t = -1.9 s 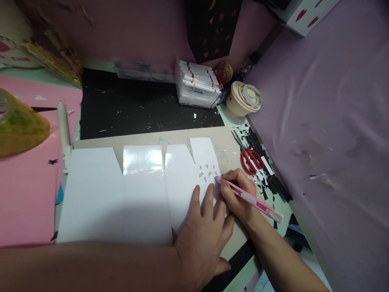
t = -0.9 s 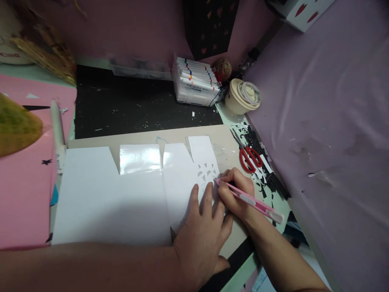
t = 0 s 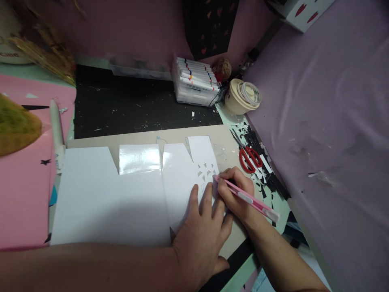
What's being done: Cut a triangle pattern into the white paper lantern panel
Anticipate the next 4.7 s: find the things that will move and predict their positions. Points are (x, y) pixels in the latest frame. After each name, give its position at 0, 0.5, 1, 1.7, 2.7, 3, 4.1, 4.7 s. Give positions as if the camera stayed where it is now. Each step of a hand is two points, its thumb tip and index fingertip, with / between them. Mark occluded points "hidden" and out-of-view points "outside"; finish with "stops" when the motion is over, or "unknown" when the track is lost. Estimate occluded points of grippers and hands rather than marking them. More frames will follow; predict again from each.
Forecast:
pink craft knife: (246, 198) (248, 201) (247, 197) (247, 200) (252, 181) (255, 184) (249, 184) (250, 182)
right hand: (219, 181)/(222, 184) (220, 185)/(226, 189) (219, 180)/(222, 183) (219, 182)/(224, 187) (229, 175)/(229, 170) (229, 179)/(233, 182) (223, 181)/(232, 184) (225, 179)/(233, 184)

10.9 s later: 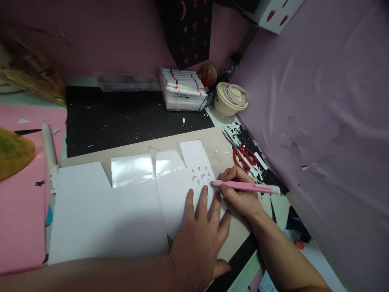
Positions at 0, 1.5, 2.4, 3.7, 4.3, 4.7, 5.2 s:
pink craft knife: (246, 187) (243, 187) (229, 196) (264, 177) (261, 176) (248, 181) (252, 199)
right hand: (221, 184)/(228, 185) (219, 184)/(223, 185) (212, 183)/(215, 177) (248, 160)/(259, 159) (246, 166)/(231, 165) (220, 179)/(225, 181) (228, 185)/(230, 186)

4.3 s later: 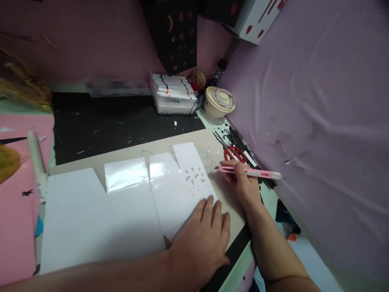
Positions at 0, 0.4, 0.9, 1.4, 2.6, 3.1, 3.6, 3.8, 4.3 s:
pink craft knife: (249, 172) (238, 178) (242, 194) (239, 194) (236, 203) (237, 204) (239, 204) (240, 204) (239, 201)
left hand: (234, 259)/(228, 215) (234, 255)/(223, 211) (230, 248)/(222, 212) (227, 239)/(221, 211) (229, 253)/(219, 211) (228, 260)/(218, 213) stops
right hand: (235, 164)/(222, 164) (212, 178)/(217, 180) (220, 183)/(222, 184) (216, 185)/(219, 190) (210, 189)/(215, 191) (212, 189)/(217, 194) (213, 191)/(220, 196) (213, 191)/(220, 196) (213, 188)/(218, 192)

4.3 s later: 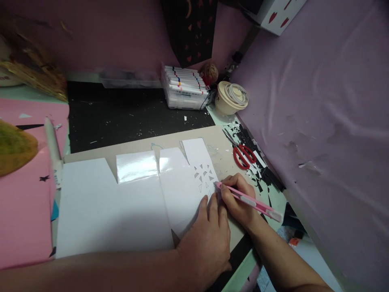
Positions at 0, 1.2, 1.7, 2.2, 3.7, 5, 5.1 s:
pink craft knife: (249, 201) (248, 201) (247, 202) (248, 201) (254, 182) (238, 167) (238, 167)
right hand: (221, 187)/(226, 191) (221, 187)/(226, 192) (220, 188)/(226, 192) (221, 186)/(227, 191) (229, 177)/(230, 174) (222, 182)/(220, 180) (222, 182)/(220, 181)

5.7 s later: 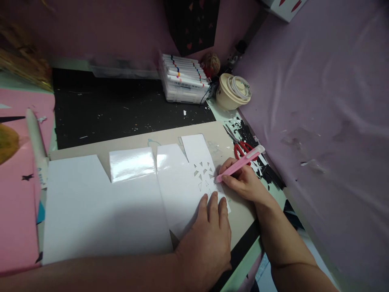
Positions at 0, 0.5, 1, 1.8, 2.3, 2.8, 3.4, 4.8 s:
pink craft knife: (240, 164) (240, 163) (240, 165) (240, 163) (245, 163) (252, 183) (250, 183) (250, 187)
right hand: (222, 177)/(219, 179) (222, 176)/(219, 177) (223, 180)/(221, 180) (222, 176)/(219, 177) (224, 174)/(228, 175) (226, 178)/(228, 183) (227, 176)/(228, 187) (227, 180)/(229, 188)

